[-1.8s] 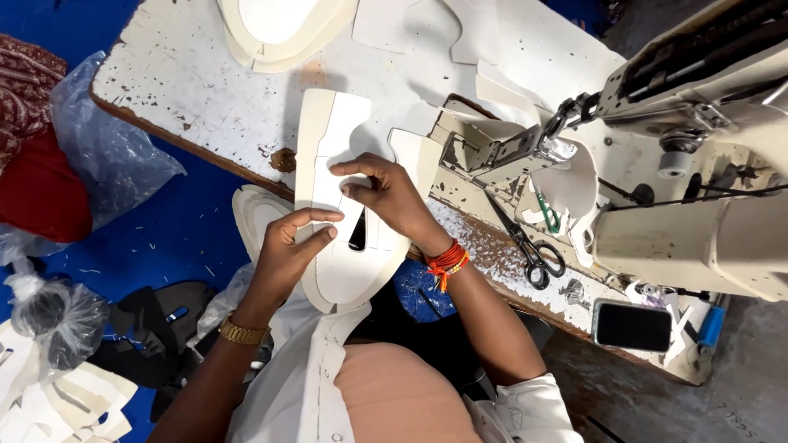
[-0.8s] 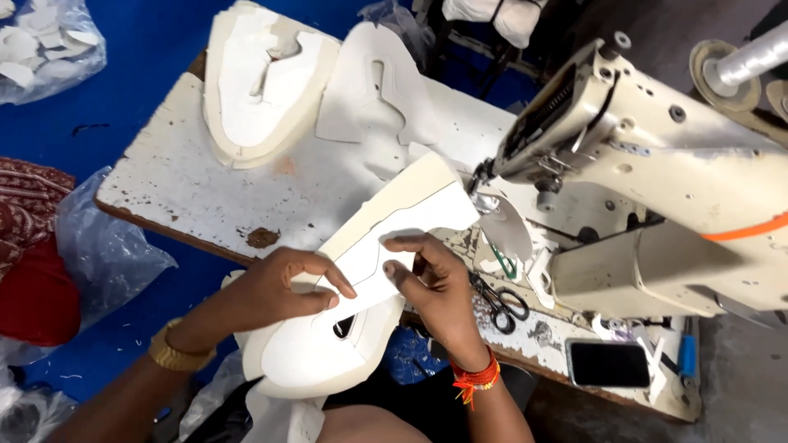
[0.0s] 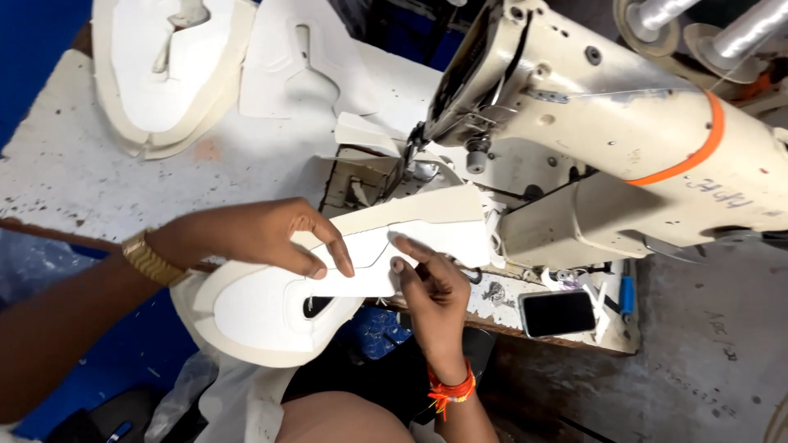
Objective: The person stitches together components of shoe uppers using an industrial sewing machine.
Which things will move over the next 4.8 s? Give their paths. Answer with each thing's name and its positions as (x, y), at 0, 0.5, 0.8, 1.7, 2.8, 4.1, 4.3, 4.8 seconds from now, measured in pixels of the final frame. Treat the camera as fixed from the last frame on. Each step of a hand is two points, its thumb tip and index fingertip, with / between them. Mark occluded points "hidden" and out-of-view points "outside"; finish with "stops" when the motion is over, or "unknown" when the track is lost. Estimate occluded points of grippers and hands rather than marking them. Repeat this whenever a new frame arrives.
white shoe upper with cream border: (332, 273) (342, 233) (333, 226) (338, 209) (349, 224) (404, 218) (422, 213) (429, 205)
left hand: (325, 285)/(352, 277) (338, 217)/(361, 218) (332, 201)/(355, 205) (340, 187)/(362, 195) (355, 203)/(375, 194) (380, 196)/(395, 183) (385, 202)/(398, 185) (401, 209)/(408, 188)
right hand: (399, 265)/(401, 240) (406, 225)/(409, 201) (403, 216)/(407, 193) (409, 213)/(416, 185) (384, 215)/(413, 180) (498, 258)/(480, 224) (506, 226)/(503, 209) (508, 224)/(534, 194)

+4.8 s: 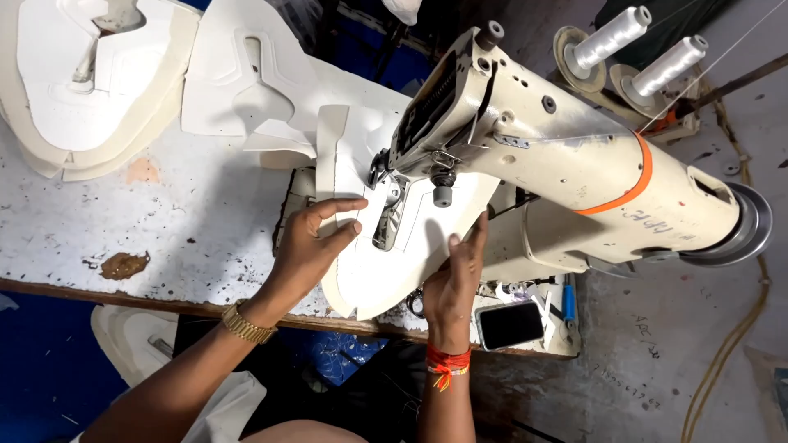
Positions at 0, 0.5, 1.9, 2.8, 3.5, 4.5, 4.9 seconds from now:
white shoe upper with cream border: (388, 221) (384, 218) (380, 218) (382, 206) (395, 202) (365, 192) (354, 189)
left hand: (360, 227)/(366, 205) (363, 232)/(368, 205) (361, 233)/(368, 211) (368, 211)/(368, 200) (379, 200)/(367, 184) (380, 220)/(366, 207) (337, 195)/(311, 175)
right hand: (464, 239)/(486, 208) (415, 245)/(426, 223) (404, 250)/(411, 231) (410, 230)/(419, 214) (532, 251)/(535, 239) (629, 301)/(649, 304) (432, 323)/(433, 287)

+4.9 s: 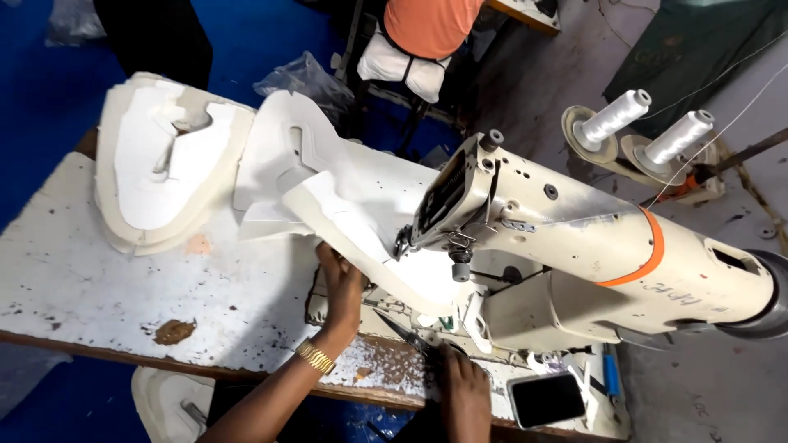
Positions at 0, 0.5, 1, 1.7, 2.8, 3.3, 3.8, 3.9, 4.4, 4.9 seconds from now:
white shoe upper with cream border: (376, 246) (369, 249) (352, 248) (352, 253) (363, 232) (372, 242) (380, 255) stops
black scissors: (421, 345) (404, 371) (342, 358) (327, 346) hidden hidden (381, 343) (373, 344) (386, 338) (386, 338)
stack of pale blue and white fabric pieces: hidden (169, 262) (169, 262) (169, 262) (169, 262) (169, 262) (169, 262) (169, 262) (183, 269) (189, 279)
left hand: (360, 251)/(337, 233) (354, 231)/(355, 233) (316, 262)/(309, 255) (314, 264)/(307, 256) (311, 187)/(306, 173) (301, 217)/(301, 210) (187, 268)/(164, 263) (121, 267)/(70, 272) (131, 257)/(103, 247) (191, 284)/(172, 275)
right hand: (454, 382)/(454, 344) (418, 410)/(419, 381) (345, 391)/(355, 340) (332, 373)/(342, 327) unknown

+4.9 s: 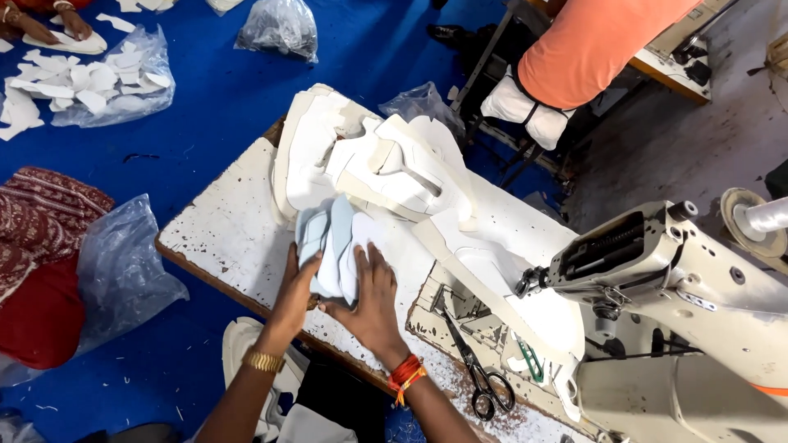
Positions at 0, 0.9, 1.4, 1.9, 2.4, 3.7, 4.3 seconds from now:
stack of pale blue and white fabric pieces: (335, 250) (423, 313) (545, 428) outside outside hidden hidden
left hand: (319, 256)/(298, 244) (383, 302)/(388, 306) (487, 420)/(489, 384) outside outside (467, 264)/(472, 263) (526, 266)/(525, 256)
right hand: (320, 309)/(361, 246) (391, 348)/(413, 326) (493, 442)/outside outside outside outside (532, 327)/(552, 289)

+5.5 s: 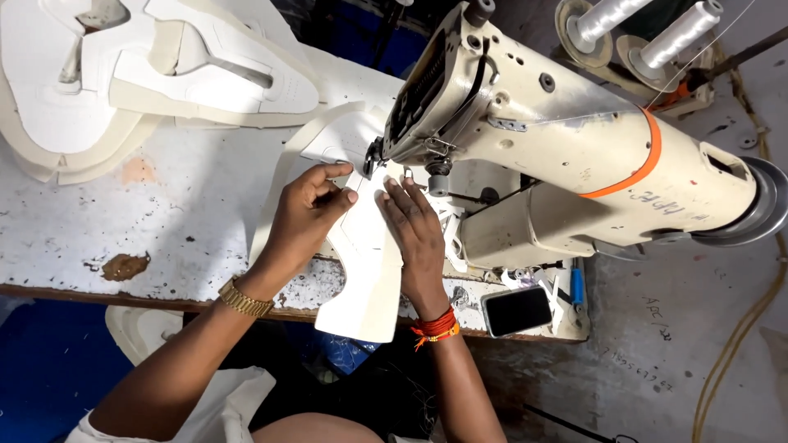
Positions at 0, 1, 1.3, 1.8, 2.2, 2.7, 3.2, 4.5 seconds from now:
white shoe upper with cream border: (351, 215) (360, 214) (366, 212) (363, 203) (352, 208) (351, 196) (349, 183) (221, 75)
left hand: (357, 198)/(354, 171) (354, 226)/(346, 186) (353, 219)/(344, 181) (352, 196)/(346, 161) (353, 174)/(362, 154) (346, 186)/(336, 150) (350, 165)/(355, 142) (170, 138)/(129, 111)
right hand: (390, 224)/(382, 191) (375, 245)/(382, 201) (389, 230)/(381, 193) (383, 219)/(383, 178) (392, 233)/(382, 183) (392, 218)/(384, 173) (388, 224)/(386, 178) (366, 298)/(377, 272)

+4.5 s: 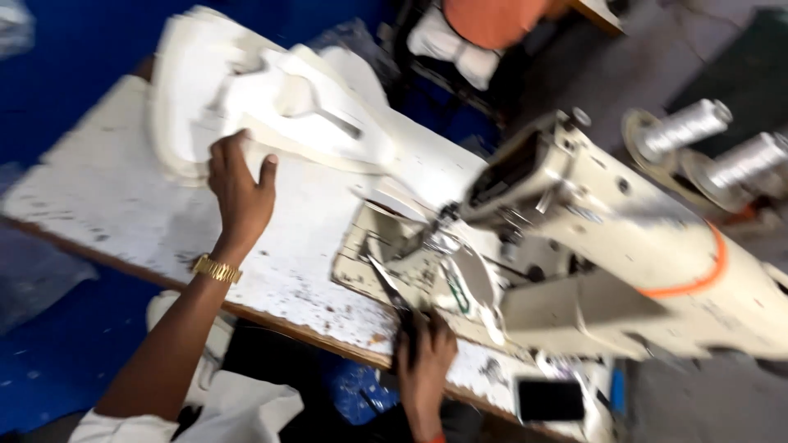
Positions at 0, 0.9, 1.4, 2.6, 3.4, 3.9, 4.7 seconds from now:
white shoe upper with cream border: (203, 92) (215, 70) (238, 189) (280, 291) (273, 293) (265, 285) (260, 284)
black scissors: (400, 308) (428, 303) stops
small white strip: hidden hidden (495, 257) (434, 362) (338, 304) (275, 282) (264, 279)
left hand: (278, 157)/(254, 130) (201, 95)/(179, 67) (192, 265)/(207, 227) (246, 307)/(247, 304) (248, 316)/(252, 304) (254, 308)/(258, 297) (256, 306)/(258, 294)
right hand: (405, 335)/(421, 312) (433, 326)/(442, 311) (490, 273)/(498, 256) (447, 372)/(446, 361) (351, 309)/(345, 301) (282, 278)/(271, 265) (268, 272)/(255, 263)

